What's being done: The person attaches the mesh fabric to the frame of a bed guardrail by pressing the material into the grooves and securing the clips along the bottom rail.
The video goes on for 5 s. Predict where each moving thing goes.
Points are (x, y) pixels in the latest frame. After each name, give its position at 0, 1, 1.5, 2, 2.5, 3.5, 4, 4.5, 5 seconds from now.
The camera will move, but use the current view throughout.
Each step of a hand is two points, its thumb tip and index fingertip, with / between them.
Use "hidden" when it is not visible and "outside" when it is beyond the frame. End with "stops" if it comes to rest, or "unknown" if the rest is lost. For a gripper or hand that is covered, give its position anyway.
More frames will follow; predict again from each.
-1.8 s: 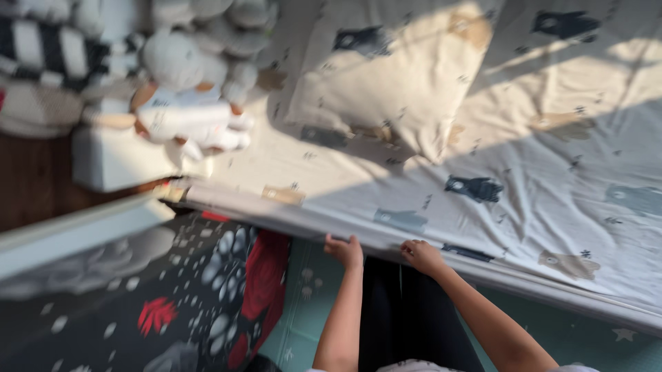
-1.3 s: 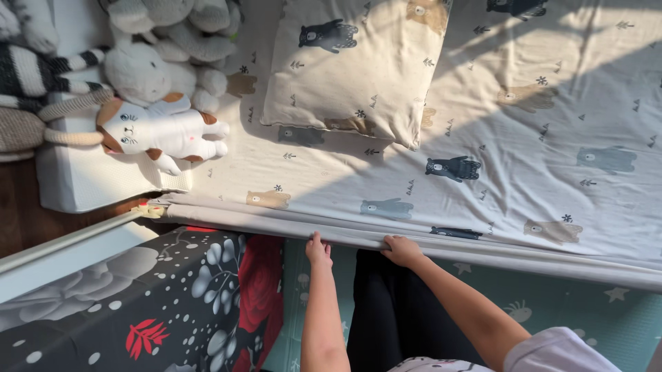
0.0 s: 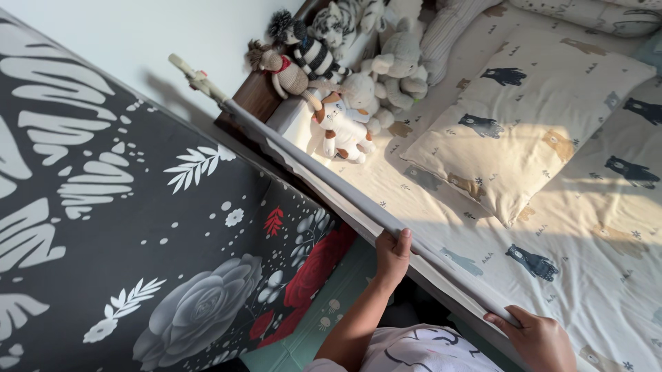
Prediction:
grey mesh bed guardrail: (391, 227) outside outside outside outside outside outside outside (513, 244)
left hand: (407, 230)/(408, 243) (496, 299)/(500, 298) outside outside outside unknown
right hand: (487, 314)/(505, 313) outside outside outside outside unknown

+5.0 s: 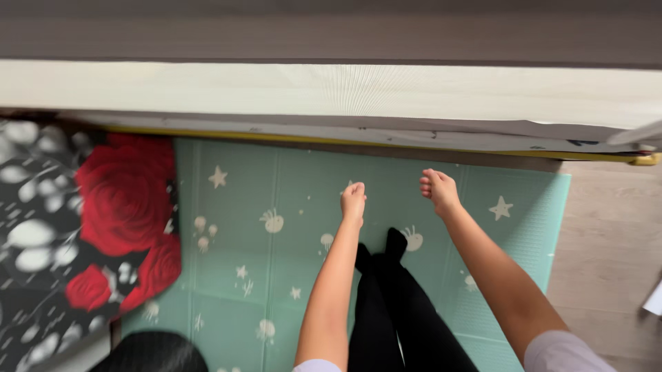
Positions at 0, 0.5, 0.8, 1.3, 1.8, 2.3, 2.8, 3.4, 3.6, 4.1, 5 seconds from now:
bear-print bed sheet: (383, 135) (396, 135) (395, 140) (339, 133) (293, 128) (285, 127) (240, 127) (195, 124) (174, 122) (165, 123) (198, 119)
left hand: (364, 184)/(365, 184) (363, 135)/(369, 141) (359, 148)/(365, 155) (311, 138)/(315, 140) (279, 128)/(285, 133) (271, 133)/(276, 136) (218, 127)/(226, 130) (175, 127)/(184, 132) (151, 118)/(162, 124) (155, 124)/(163, 125) (191, 126)/(200, 131)
right hand: (430, 168)/(424, 170) (425, 137)/(422, 144) (426, 146)/(423, 154) (358, 143)/(357, 145) (313, 127)/(312, 132) (311, 130)/(307, 137) (267, 129)/(265, 129) (220, 130)/(220, 133) (199, 121)/(197, 127) (184, 128)/(184, 135) (219, 130)/(217, 128)

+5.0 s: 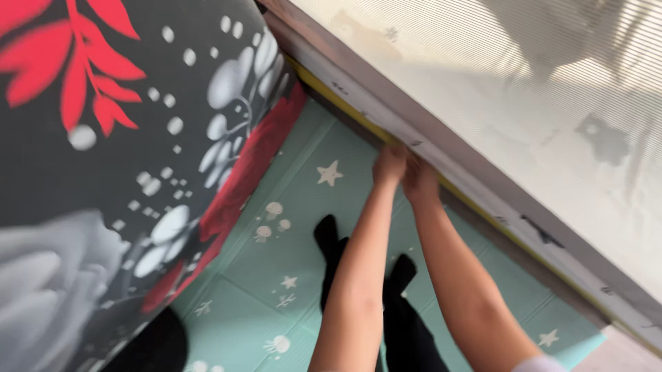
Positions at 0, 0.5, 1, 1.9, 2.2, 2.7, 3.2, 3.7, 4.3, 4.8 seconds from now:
bear-print bed sheet: (419, 145) (478, 191) (502, 208) (514, 218) (511, 217) (530, 229) (540, 249) (587, 291) (585, 297) (612, 312)
left hand: (402, 143)/(394, 147) (450, 174)/(446, 180) (467, 185)/(481, 183) (494, 188)/(491, 183) (478, 190)/(483, 184) (501, 253)/(496, 245) (543, 290)/(533, 278) (580, 285)/(576, 291) (549, 274)/(539, 279) (610, 322)/(607, 318)
right hand: (418, 163)/(418, 159) (490, 214)/(492, 217) (505, 238)/(503, 225) (489, 239)/(494, 226) (530, 260)/(530, 242) (511, 263)/(520, 242) (639, 341)/(628, 329) (643, 330)/(633, 316) (641, 336)/(625, 325) outside

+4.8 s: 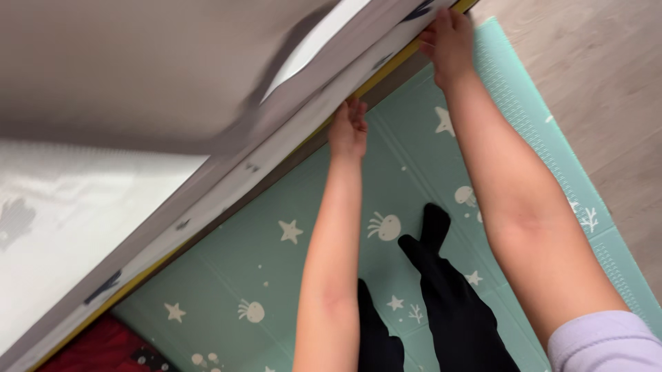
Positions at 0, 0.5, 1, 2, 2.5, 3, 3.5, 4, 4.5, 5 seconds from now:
bear-print bed sheet: (321, 109) (351, 78) (371, 79) (382, 56) (380, 76) (305, 127) (290, 140) (270, 157) (261, 155) (255, 159)
left hand: (343, 106)/(347, 101) (341, 94)/(349, 102) (350, 105)/(357, 115) (356, 72)/(354, 65) (339, 114)/(325, 106) (290, 156)/(289, 150) (260, 196)/(260, 190) (246, 188)/(245, 187) (252, 181)/(254, 169) (215, 190)/(231, 160)
right hand: (441, 12)/(430, 15) (442, 20)/(439, 35) (419, 35)/(415, 50) (400, 20)/(407, 16) (396, 23)/(404, 21) (335, 121)/(331, 115) (320, 146)/(319, 139) (292, 142)/(291, 148) (293, 148)/(289, 142) (295, 165)/(274, 147)

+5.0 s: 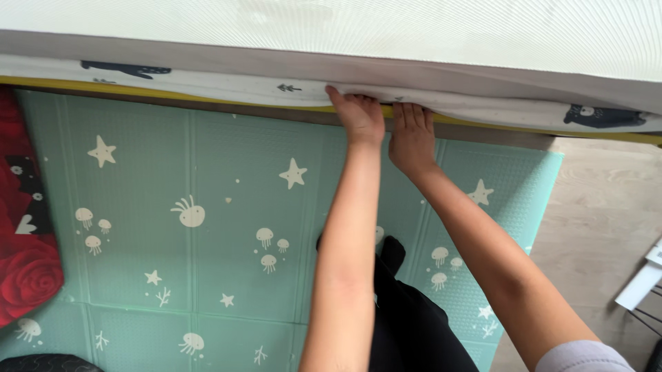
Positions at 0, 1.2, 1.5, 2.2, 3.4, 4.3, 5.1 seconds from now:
bear-print bed sheet: (378, 95) (339, 89) (299, 86) (264, 78) (280, 77) (283, 64) (274, 62)
left hand: (328, 87)/(351, 76) (317, 110)/(334, 104) (240, 111)/(245, 98) (240, 93)/(249, 84) (240, 82)/(259, 60) (249, 89)/(254, 77) (241, 90)/(252, 88)
right hand: (399, 131)/(400, 101) (284, 116)/(285, 94) (279, 103)/(290, 97) (258, 107)/(248, 87) (257, 132)/(250, 88) (272, 91)/(274, 88) (294, 88)/(297, 86)

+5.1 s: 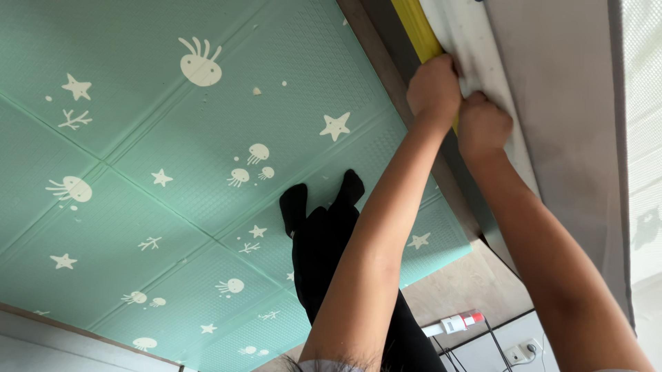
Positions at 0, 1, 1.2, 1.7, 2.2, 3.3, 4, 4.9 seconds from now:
bear-print bed sheet: (486, 74) (476, 103) (476, 102) (486, 110) (481, 131) (449, 113) stops
left hand: (448, 70)/(454, 76) (447, 68)/(440, 79) (447, 63)/(440, 67) (467, 41)/(452, 28) (452, 24)/(459, 25) (303, 204)/(306, 200) (401, 263)/(397, 245) (504, 274)/(494, 262)
right hand: (468, 106)/(475, 109) (460, 133)/(462, 113) (447, 117)/(458, 82) (437, 87)/(441, 73) (463, 171)/(485, 149) (461, 191)/(477, 175) outside/(501, 360) (537, 294)/(520, 288)

